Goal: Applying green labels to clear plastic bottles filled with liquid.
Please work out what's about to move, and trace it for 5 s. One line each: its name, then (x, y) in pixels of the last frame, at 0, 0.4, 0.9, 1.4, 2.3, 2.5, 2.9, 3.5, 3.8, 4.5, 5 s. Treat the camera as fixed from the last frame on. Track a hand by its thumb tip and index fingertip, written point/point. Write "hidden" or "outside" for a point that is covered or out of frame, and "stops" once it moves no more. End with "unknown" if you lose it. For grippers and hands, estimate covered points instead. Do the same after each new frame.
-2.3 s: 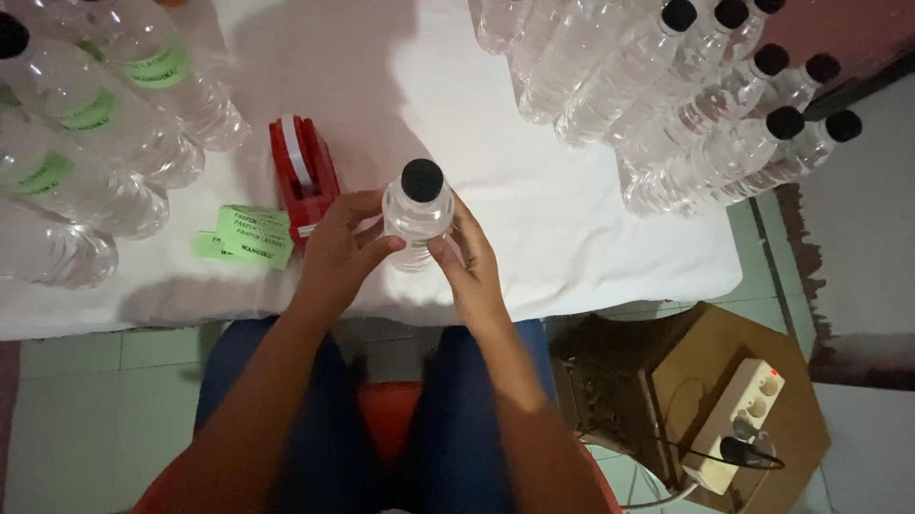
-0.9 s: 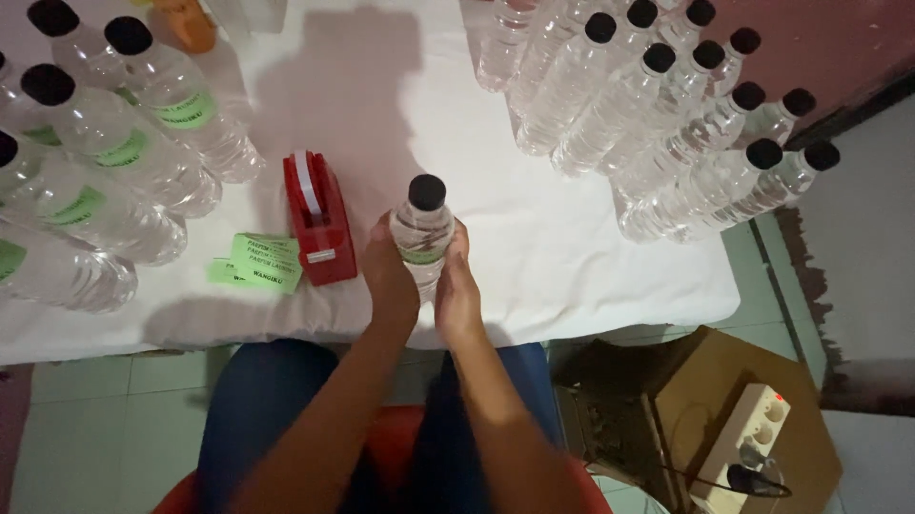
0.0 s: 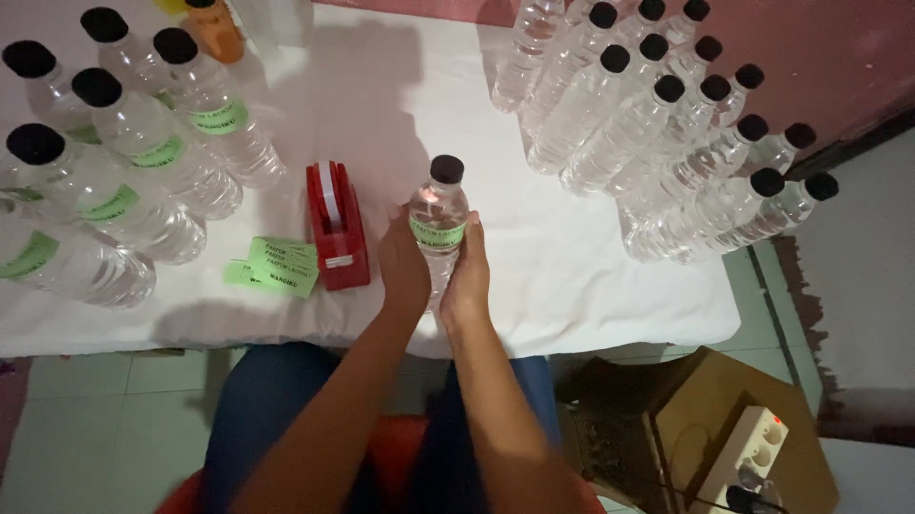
clear bottle with green label and black cap: (437, 228) (440, 251) (437, 272) (437, 278) (379, 120) (305, 71) (237, 44) (212, 36) (219, 37) (219, 37) hidden
unlabeled clear bottle with black cap: (612, 146) (612, 146) (612, 146) (612, 146) (612, 146) (612, 146) hidden hidden hidden (612, 147) (683, 245)
left hand: (393, 214)/(415, 199) (391, 238)/(418, 221) (388, 251)/(420, 238) (390, 260)/(416, 229) (417, 308)/(415, 271) (415, 308)/(420, 278) (410, 301)/(415, 274) (409, 304)/(417, 277) (410, 305)/(419, 276) (449, 261)/(436, 229) (442, 262)/(436, 232)
right hand: (469, 214)/(446, 202) (474, 235)/(444, 219) (468, 245)/(443, 237) (471, 271)/(488, 204) (381, 90)/(383, 38) (300, 32)/outside (204, 1)/outside (194, 20)/outside (309, 67)/outside (644, 123)/(656, 91) (735, 234)/(743, 205)

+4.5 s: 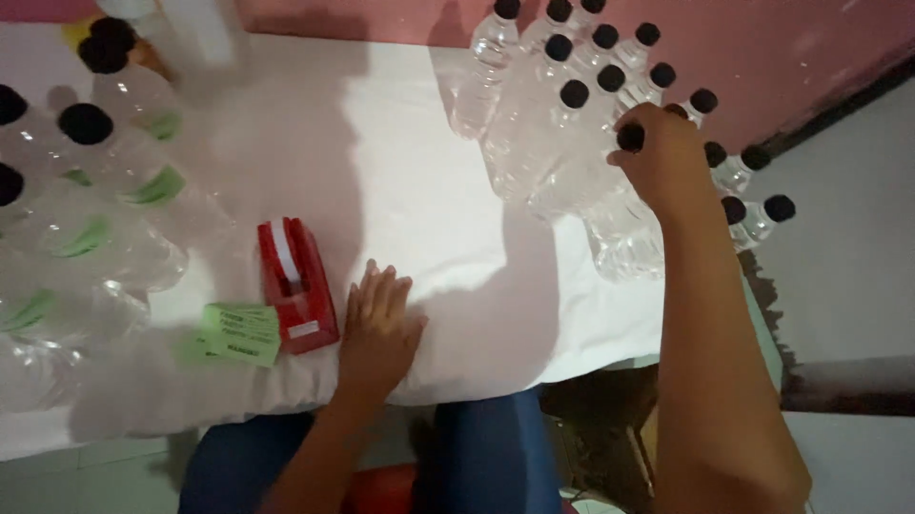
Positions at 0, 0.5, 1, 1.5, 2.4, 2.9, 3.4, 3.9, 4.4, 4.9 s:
unlabeled clear bottle with black cap: (583, 183) (669, 292) (710, 289) (752, 274) stops
unlabeled clear bottle with black cap: (535, 150) (535, 150) (535, 150) (535, 150) (612, 226) (679, 285) (662, 286) stops
unlabeled clear bottle with black cap: (645, 165) (645, 165) (645, 165) (645, 165) (645, 165) (645, 165) (645, 165) (607, 170) (600, 217) (625, 236)
right hand: (614, 156)/(622, 125) (716, 278)/(721, 246) (753, 283)/(759, 256) (753, 213)/(769, 185) (646, 201)/(646, 177) (698, 279)/(693, 255) (724, 206)/(725, 178) (627, 139)/(649, 114) (633, 184)/(645, 173) (646, 214)/(664, 201)

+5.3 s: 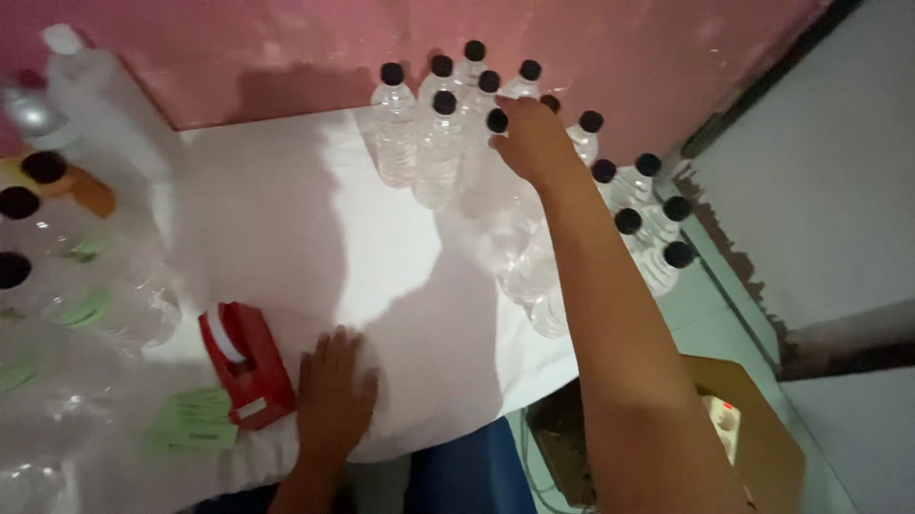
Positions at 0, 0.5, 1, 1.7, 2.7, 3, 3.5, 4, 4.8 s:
unlabeled clear bottle with black cap: (483, 168) (508, 192) (517, 223) (508, 223) stops
unlabeled clear bottle with black cap: (437, 156) (437, 156) (437, 156) (438, 177) (510, 300) (494, 296) stops
unlabeled clear bottle with black cap: (475, 117) (475, 117) (475, 117) (475, 117) (475, 117) (475, 117) (467, 140) (484, 179) (488, 171)
right hand: (494, 142)/(499, 98) (520, 174)/(521, 151) (524, 186)/(523, 164) (455, 150)/(449, 128) (534, 279)/(521, 260) (499, 121)/(502, 105) (479, 112)/(481, 86) (503, 148)/(502, 135) (390, 105)/(382, 54)

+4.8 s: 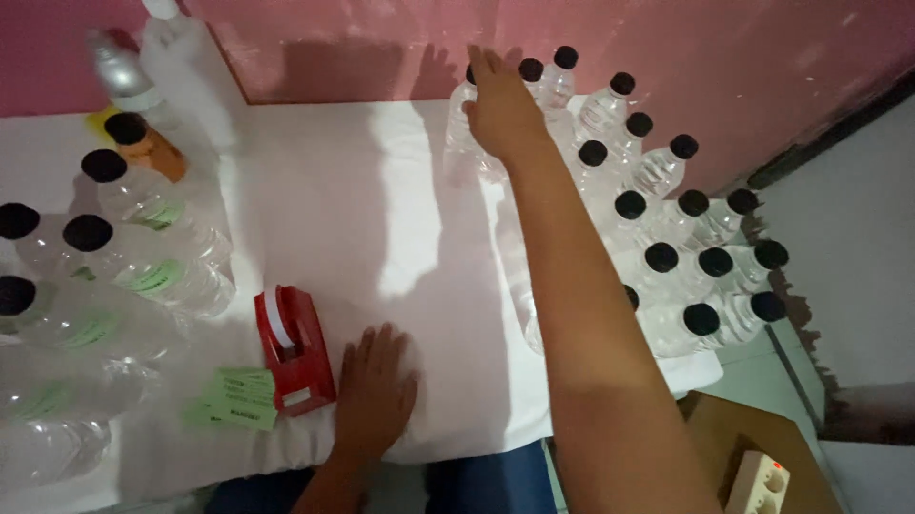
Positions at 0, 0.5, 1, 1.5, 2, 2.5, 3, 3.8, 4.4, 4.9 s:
unlabeled clear bottle with black cap: (463, 128) (471, 171) (531, 263) (538, 268) stops
unlabeled clear bottle with black cap: (512, 111) (512, 111) (512, 111) (512, 116) (503, 147) (507, 205) stops
unlabeled clear bottle with black cap: (599, 116) (599, 116) (599, 116) (599, 116) (599, 116) (599, 116) (590, 117) (569, 135) stops
unlabeled clear bottle with black cap: (552, 91) (552, 91) (552, 91) (552, 91) (552, 91) (552, 91) (552, 91) (552, 91) (529, 109) (452, 99)
right hand: (472, 104)/(472, 50) (492, 149)/(491, 136) (564, 245)/(554, 230) (538, 94)/(542, 74) (534, 111)/(527, 107) (532, 173)/(524, 159) (599, 83)/(601, 66) (583, 115)/(574, 100) (546, 77)/(553, 45) (503, 68)/(492, 45)

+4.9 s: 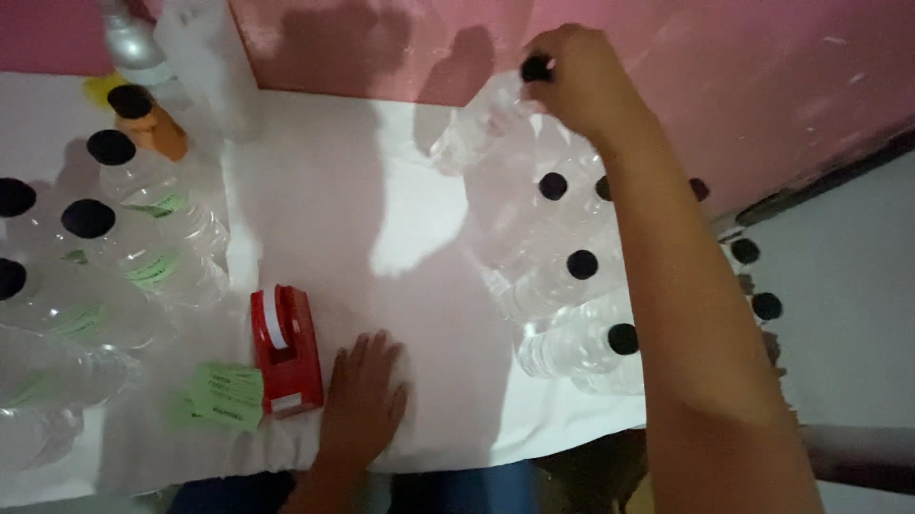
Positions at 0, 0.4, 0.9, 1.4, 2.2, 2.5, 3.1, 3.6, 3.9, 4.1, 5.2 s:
unlabeled clear bottle with black cap: (482, 123) (474, 263) (484, 276) (475, 270) stops
strip of clear tape: hidden hidden hidden hidden hidden (282, 385) (283, 398) (285, 411) (281, 421) (283, 419) (282, 456)
left hand: (402, 386)/(396, 347) (405, 390)/(396, 352) (405, 391)/(393, 356) (382, 442)/(400, 410) (299, 414)/(256, 360) (300, 413)/(256, 359) (296, 413)/(255, 359) (298, 415)/(253, 360) (299, 419)/(253, 362) (294, 416)/(254, 361) (294, 413)/(257, 358)
right hand: (534, 97)/(526, 73) (500, 226)/(490, 211) (514, 259)/(498, 235) (411, 326)/(406, 311) (288, 382)/(294, 395) (280, 396)/(282, 400) (270, 421)/(282, 417) (281, 430)/(285, 425) (273, 438)/(279, 432) (274, 439)/(284, 424) (289, 490)/(286, 491)

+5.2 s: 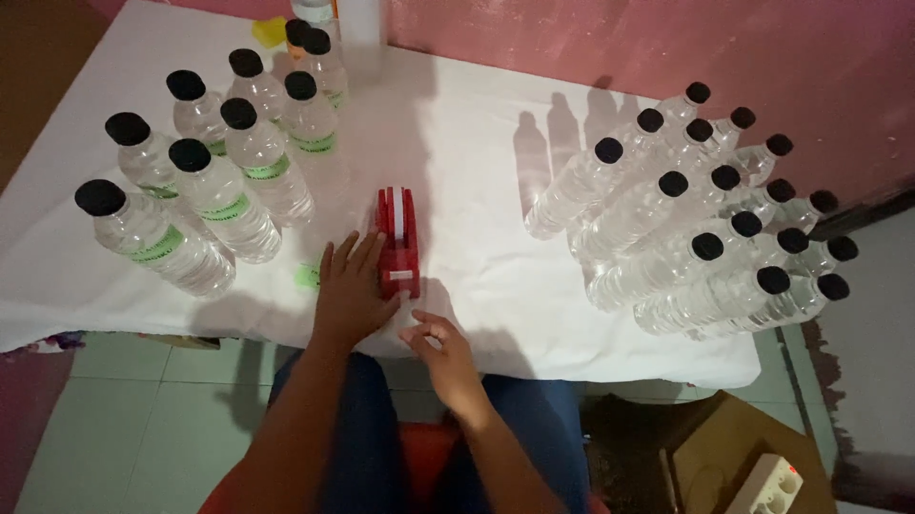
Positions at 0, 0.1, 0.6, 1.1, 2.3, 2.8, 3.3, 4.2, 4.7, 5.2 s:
strip of clear tape: (405, 306) (404, 307) (405, 314) (407, 319) (403, 326) (404, 333) (404, 332) (405, 331) (384, 348) (321, 381)
left hand: (403, 291)/(383, 236) (401, 293)/(383, 236) (403, 291)/(382, 236) (394, 287)/(381, 234) (385, 287)/(407, 285) (400, 294)/(407, 297) (407, 288)/(406, 291) (405, 288)/(407, 297) (371, 314)/(376, 314) (296, 351)/(296, 349)
right hand: (410, 330)/(403, 336) (408, 334)/(404, 338) (409, 351)/(401, 352) (412, 358)/(405, 360) (411, 362)/(402, 370) (411, 367)/(404, 372) (411, 364)/(404, 371) (415, 365)/(409, 369) (402, 390)/(392, 382) (345, 417)/(359, 352)

